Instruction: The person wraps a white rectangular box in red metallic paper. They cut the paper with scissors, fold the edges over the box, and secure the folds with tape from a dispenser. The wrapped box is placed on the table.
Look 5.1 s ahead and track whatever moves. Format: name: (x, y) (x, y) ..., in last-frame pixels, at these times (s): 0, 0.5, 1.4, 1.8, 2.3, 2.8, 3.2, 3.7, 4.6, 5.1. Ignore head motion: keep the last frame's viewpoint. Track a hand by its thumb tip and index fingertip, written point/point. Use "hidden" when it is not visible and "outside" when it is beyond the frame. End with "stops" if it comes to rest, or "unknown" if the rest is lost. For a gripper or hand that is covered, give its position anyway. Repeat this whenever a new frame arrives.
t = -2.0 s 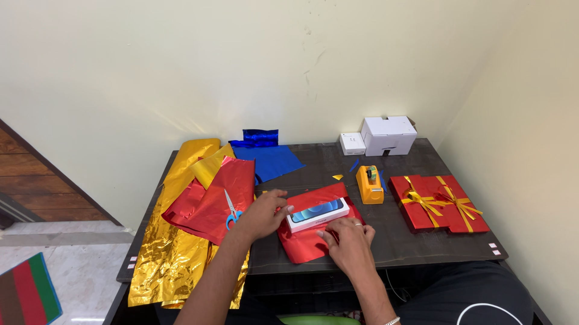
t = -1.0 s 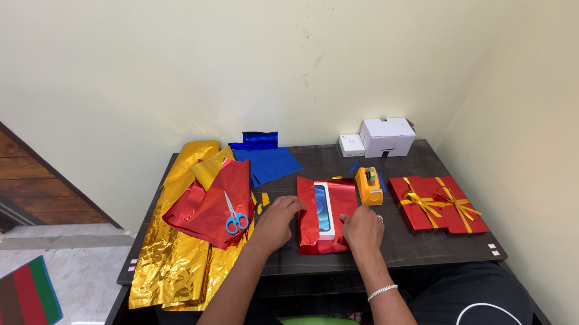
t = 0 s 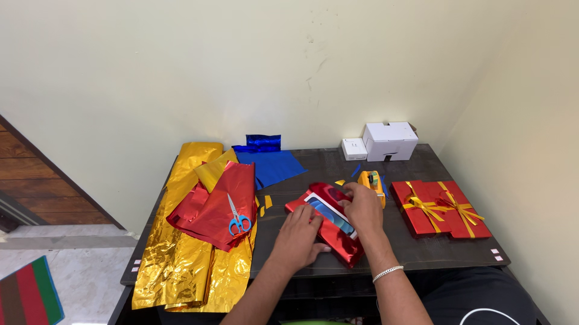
red metallic wrapping paper sheet: (329, 223) (316, 217) (319, 218) (315, 215) stops
left hand: (327, 250)/(318, 219) (336, 243)/(318, 215) (314, 239)/(309, 212) (317, 238)/(306, 216) (321, 237)/(309, 213) (319, 230)/(320, 210) stops
right hand: (340, 202)/(345, 187) (327, 214)/(324, 210) (319, 234)/(319, 211) (327, 234)/(325, 205) (328, 232)/(325, 215) (331, 230)/(326, 214) (329, 233)/(342, 204) (324, 235)/(350, 202) (372, 185)/(379, 192) (374, 183)/(375, 191)

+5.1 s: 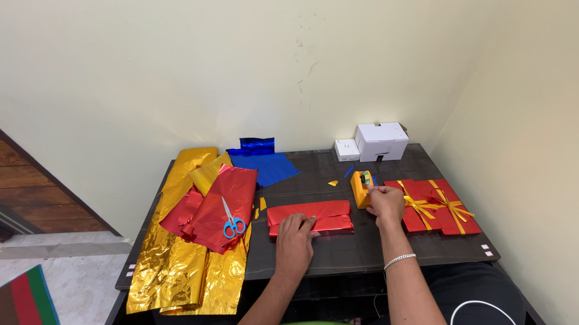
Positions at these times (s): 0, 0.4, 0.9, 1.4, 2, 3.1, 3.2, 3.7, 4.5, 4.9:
right hand: (369, 184)/(370, 191) (371, 182)/(371, 188) (373, 186)/(371, 188) (372, 188)/(379, 187) (373, 193)/(385, 193) (370, 199)/(367, 198) (371, 198)/(369, 198) (371, 200)/(368, 199) (371, 201)/(366, 204) (371, 202)/(368, 205)

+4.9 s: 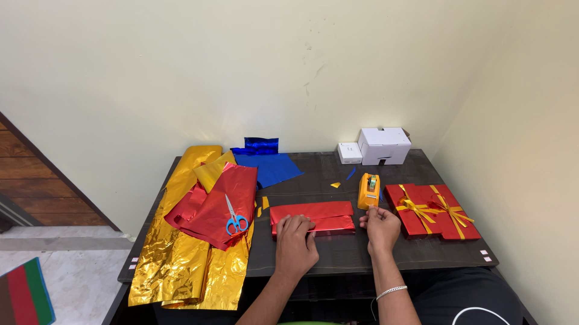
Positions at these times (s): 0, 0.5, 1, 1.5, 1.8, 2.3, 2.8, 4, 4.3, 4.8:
left hand: (310, 236)/(312, 225) (310, 232)/(313, 227) (309, 233)/(310, 216) (311, 235)/(307, 211) (311, 236)/(305, 203) (312, 239)/(303, 201) (312, 238)/(302, 202) (311, 235)/(307, 207) (310, 235)/(306, 211) (312, 234)/(303, 212)
right hand: (372, 205)/(369, 208) (368, 206)/(367, 207) (343, 211)/(345, 210) (317, 214)/(320, 214) (315, 219)/(324, 207) (312, 221)/(327, 209) (324, 217)/(324, 211) (335, 230)/(333, 226) (364, 208)/(369, 206) (365, 193)/(375, 194)

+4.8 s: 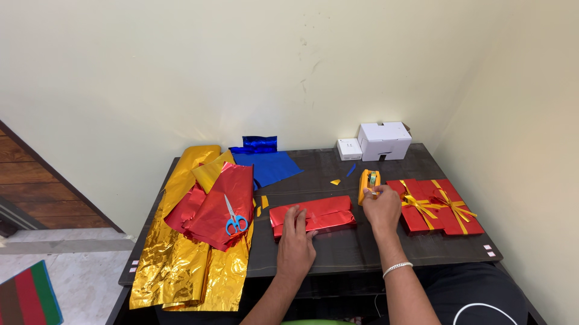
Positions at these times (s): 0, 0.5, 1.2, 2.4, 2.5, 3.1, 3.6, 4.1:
left hand: (313, 232)/(303, 210) (312, 232)/(303, 210) (312, 233)/(303, 210) (310, 233)/(302, 208) (310, 234)/(302, 209) (306, 237)/(294, 218) (298, 240)/(284, 220) (300, 239)/(281, 221)
right hand: (366, 189)/(375, 190) (372, 181)/(372, 189) (373, 192)/(369, 194) (336, 220)/(350, 188) (325, 230)/(333, 190) (320, 235)/(325, 197) (317, 236)/(325, 196) (314, 236)/(325, 197)

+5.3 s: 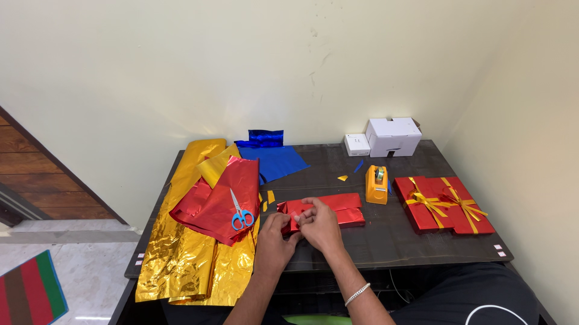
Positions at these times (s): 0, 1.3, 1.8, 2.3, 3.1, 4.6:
red metallic wrapping paper sheet: (321, 212) (320, 212) (320, 212) (317, 212) (311, 216) (309, 216)
left hand: (302, 234)/(289, 219) (299, 235)/(290, 215) (303, 235)/(288, 216) (303, 234)/(286, 213) (337, 223)/(335, 211) (335, 224)/(332, 214)
right hand: (297, 218)/(304, 202) (307, 227)/(301, 214) (318, 243)/(305, 230) (329, 227)/(331, 216) (379, 189)/(388, 191) (380, 185)/(381, 192)

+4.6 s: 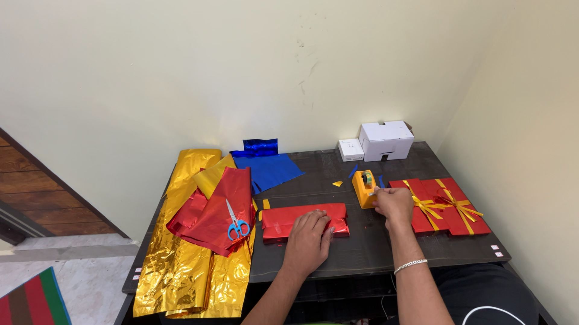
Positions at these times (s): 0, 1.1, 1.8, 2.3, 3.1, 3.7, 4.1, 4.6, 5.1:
right hand: (376, 187)/(377, 194) (377, 196)/(376, 195) (374, 201)/(375, 201) (374, 202)/(375, 203) (355, 209)/(355, 208) (330, 219)/(342, 210) (332, 220)/(339, 214) (339, 219)/(338, 216) (344, 233)/(333, 220)

